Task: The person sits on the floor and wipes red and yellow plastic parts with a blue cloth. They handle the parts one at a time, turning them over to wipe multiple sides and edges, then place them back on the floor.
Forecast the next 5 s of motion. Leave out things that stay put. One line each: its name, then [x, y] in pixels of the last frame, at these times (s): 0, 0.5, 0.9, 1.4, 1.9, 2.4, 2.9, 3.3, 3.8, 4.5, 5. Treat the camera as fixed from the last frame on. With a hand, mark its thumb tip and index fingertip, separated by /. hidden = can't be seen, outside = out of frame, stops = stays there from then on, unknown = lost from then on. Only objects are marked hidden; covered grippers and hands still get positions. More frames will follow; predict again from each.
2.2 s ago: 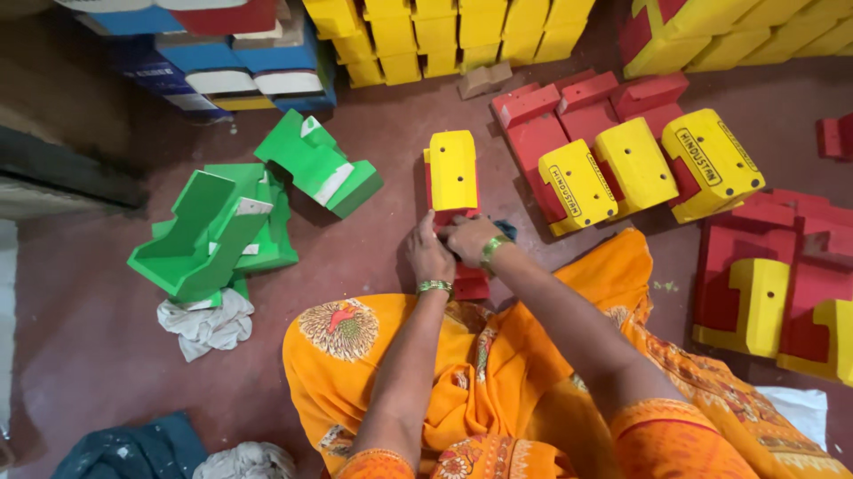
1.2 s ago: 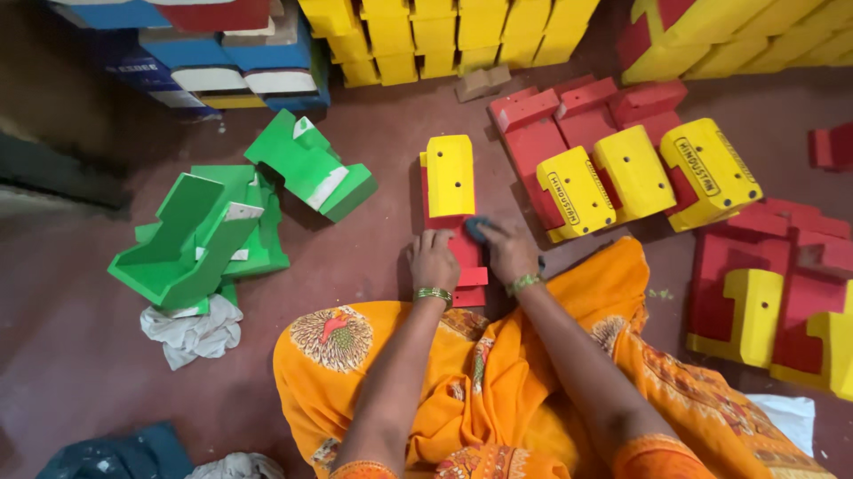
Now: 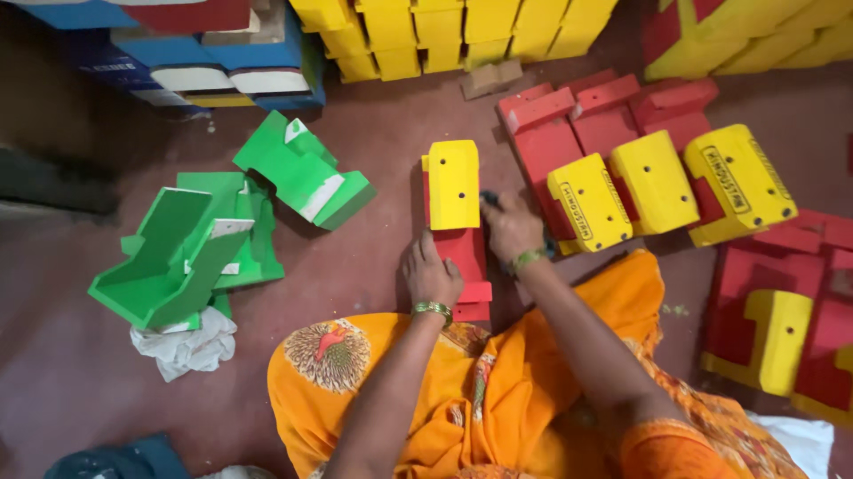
red and yellow toy truck body: [456, 228] [455, 229] [453, 223] [423, 223] [420, 227] [423, 228] [423, 228] [424, 229] [426, 227] [450, 239] [451, 241]
blue wiping cloth: [492, 204] [501, 283] [506, 308] [498, 324] [480, 332] [470, 315] [470, 297] [448, 269] [464, 311] [465, 278] [462, 160]
left hand: [448, 261]/[425, 229] [457, 260]/[438, 232] [474, 300]/[476, 271] [465, 299]/[452, 272] [440, 275]/[432, 242] [435, 260]/[425, 228] [433, 263]/[425, 230] [434, 268]/[428, 233] [436, 269]/[429, 230] [442, 289]/[447, 244] [441, 294]/[449, 244]
right hand: [497, 218]/[480, 203] [494, 302]/[491, 276] [486, 328]/[493, 300] [495, 309]/[495, 281] [476, 327]/[473, 295] [468, 301]/[469, 281] [462, 276]/[461, 262] [459, 274]/[442, 260] [476, 324]/[459, 311] [472, 290]/[458, 277] [466, 161]/[456, 152]

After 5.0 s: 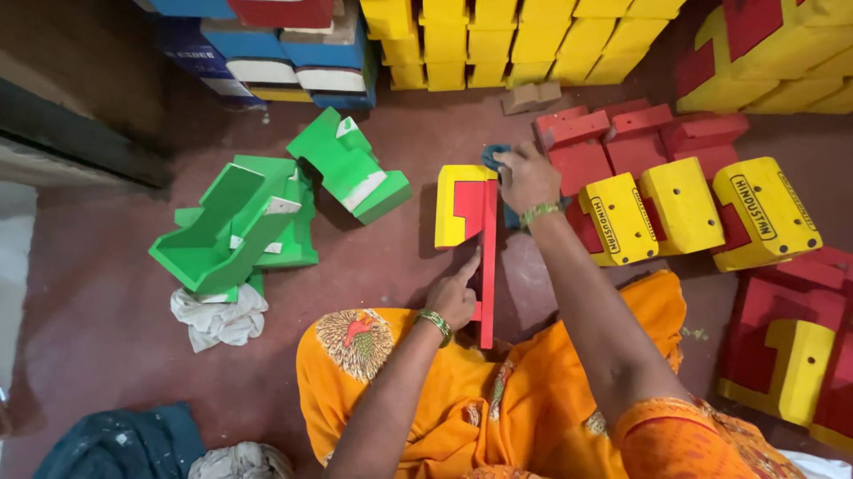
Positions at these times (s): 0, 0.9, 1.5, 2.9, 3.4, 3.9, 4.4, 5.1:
blue wiping cloth: [500, 165] [506, 185] [503, 351] [469, 314] [528, 199] [494, 334] [506, 348] [512, 344]
left hand: [465, 294]/[478, 246] [465, 295]/[479, 246] [467, 289]/[479, 245] [453, 254]/[441, 230] [451, 253]/[438, 233] [452, 253]/[439, 230] [468, 261]/[451, 254] [460, 270]/[457, 248]
right hand: [504, 166]/[495, 157] [506, 172]/[514, 157] [491, 315]/[500, 307] [475, 329]/[463, 313] [533, 162]/[544, 149] [486, 316]/[507, 295] [501, 333]/[511, 312] [508, 327]/[515, 314]

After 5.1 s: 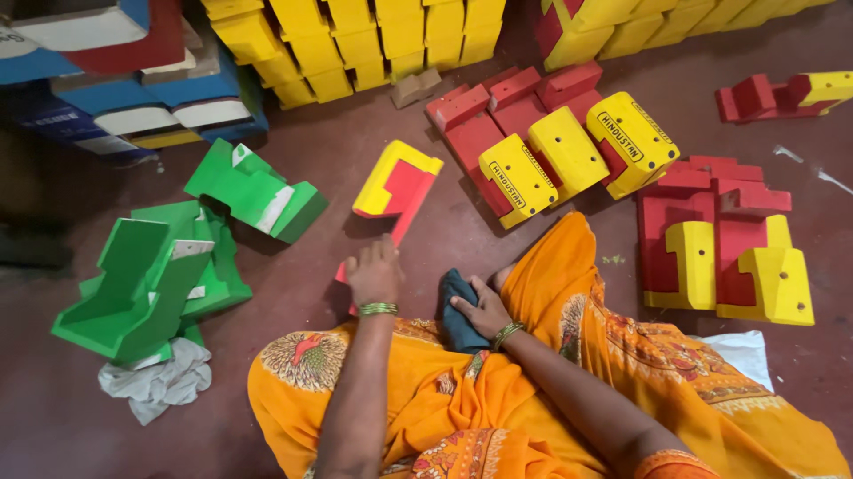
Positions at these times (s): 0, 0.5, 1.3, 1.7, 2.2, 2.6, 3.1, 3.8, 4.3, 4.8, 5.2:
red and yellow toy truck body: [392, 220] [414, 243] [409, 244] [408, 247] stops
blue wiping cloth: [461, 313] [463, 312] [467, 247] [426, 197] [403, 228] [426, 201] [436, 191] [426, 219] [435, 207] [442, 189] [430, 200]
left hand: [393, 258]/[385, 237] [432, 269]/[428, 259] [361, 254]/[339, 248] [370, 264]/[362, 262] stops
right hand: [452, 298]/[457, 285] [453, 298]/[456, 283] [459, 234]/[468, 207] [430, 213]/[415, 197] [397, 245]/[391, 236] [420, 211]/[417, 199] [425, 194]/[424, 186] [401, 237]/[394, 227] [413, 220]/[407, 210] [425, 198]/[424, 189] [418, 211]/[414, 202]

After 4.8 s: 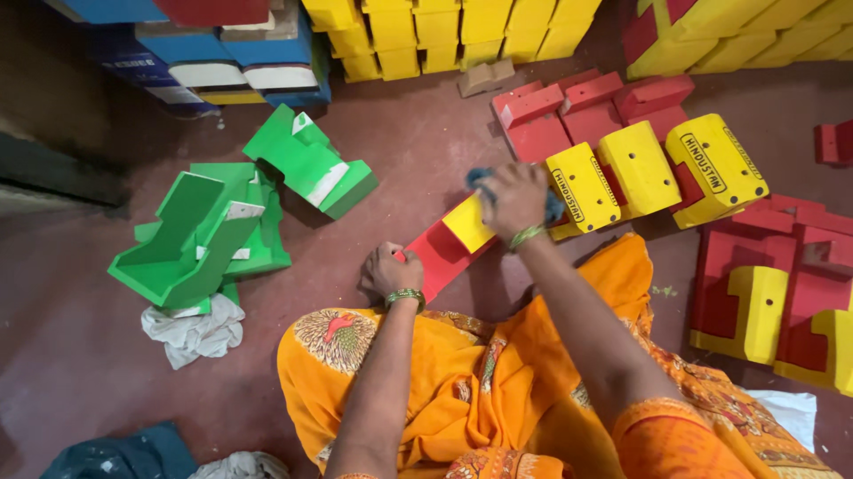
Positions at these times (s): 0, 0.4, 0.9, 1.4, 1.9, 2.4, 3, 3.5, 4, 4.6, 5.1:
blue wiping cloth: [498, 189] [484, 198] [521, 215] [460, 283] [472, 229] [459, 241] [466, 261] [472, 267] [478, 270] stops
left hand: [407, 249]/[400, 249] [405, 248]/[399, 248] [408, 249]/[400, 248] [407, 248]/[400, 247] [409, 249]/[403, 250] [394, 235]/[396, 239] stops
right hand: [479, 195]/[480, 186] [470, 207]/[467, 198] [542, 192]/[556, 181] [479, 258]/[489, 249] [467, 220]/[472, 197] [418, 261]/[411, 248] [431, 266]/[416, 249] [433, 289]/[422, 263] stops

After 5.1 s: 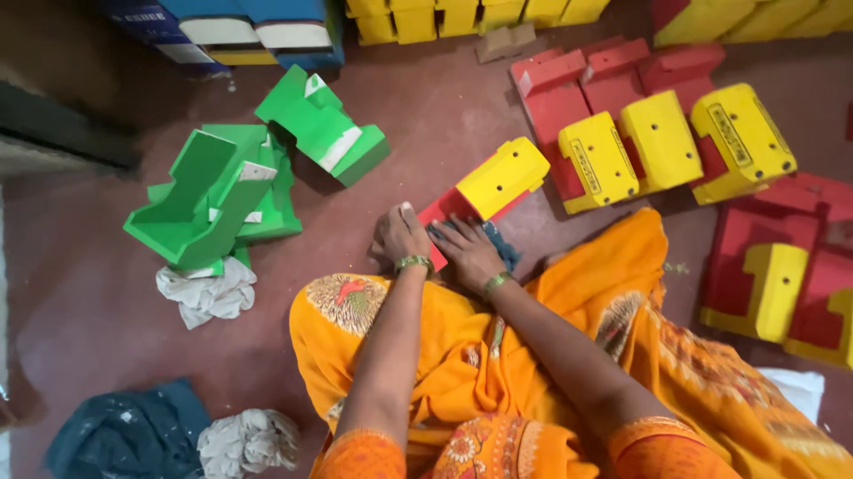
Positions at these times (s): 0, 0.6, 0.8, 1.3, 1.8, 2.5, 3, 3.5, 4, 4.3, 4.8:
blue wiping cloth: [493, 242] [516, 268] [521, 272] [553, 222] [554, 227] [554, 230] [564, 234] [554, 231] [513, 205] [449, 205] [452, 208]
left hand: [406, 201]/[403, 204] [442, 236]/[393, 227] [433, 226]/[387, 218] [431, 209]/[394, 167] [427, 246]/[409, 198] [443, 212]/[431, 196] [443, 211]/[429, 194] [443, 210]/[430, 191] [386, 184]/[386, 176] [382, 192]/[385, 178] [380, 194]/[383, 179]
right hand: [445, 260]/[430, 231] [516, 261]/[509, 238] [522, 264]/[517, 239] [566, 203]/[565, 173] [530, 242]/[509, 219] [530, 246]/[520, 211] [545, 239]/[537, 206] [536, 244]/[519, 211] [481, 204]/[470, 175] [428, 215]/[407, 197] [426, 208]/[414, 196]

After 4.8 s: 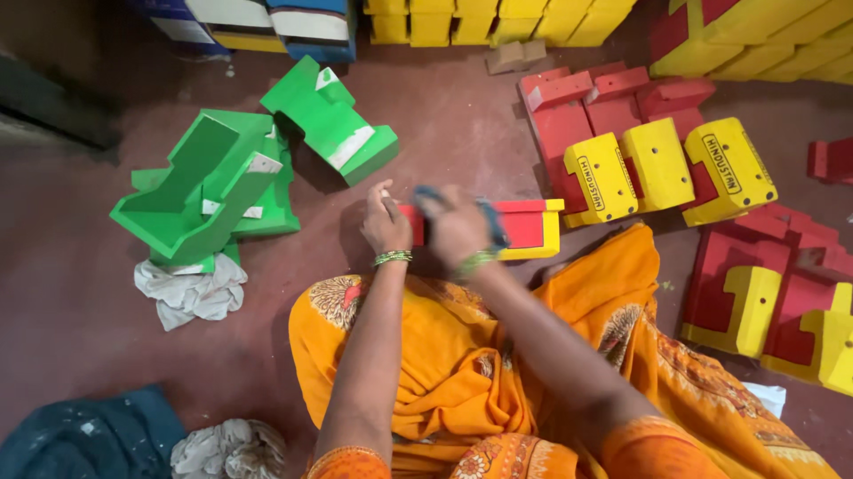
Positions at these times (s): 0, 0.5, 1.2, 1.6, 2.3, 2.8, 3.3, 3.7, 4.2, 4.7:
red and yellow toy truck body: [473, 222] [474, 222] [474, 221] [477, 221] [477, 222] [473, 219] [473, 232] [472, 235] [461, 229] [467, 238]
blue wiping cloth: [460, 216] [553, 226] [542, 230] [458, 216] [462, 222] [587, 245] [568, 257] [489, 239] [503, 241] [564, 287]
left hand: [384, 197]/[387, 182] [386, 195]/[389, 182] [385, 197]/[387, 181] [382, 197]/[386, 181] [385, 196]/[388, 182] [391, 191]/[356, 182] [394, 207]/[364, 185] [386, 196]/[385, 185] [379, 198]/[378, 186] [400, 201]/[390, 185]
right hand: [433, 214]/[422, 202] [555, 208]/[542, 189] [545, 211]/[533, 193] [438, 227]/[419, 207] [430, 229]/[418, 207] [591, 215]/[595, 196] [574, 224]/[578, 203] [450, 241]/[436, 223] [508, 215]/[501, 209] [546, 250]/[560, 244]

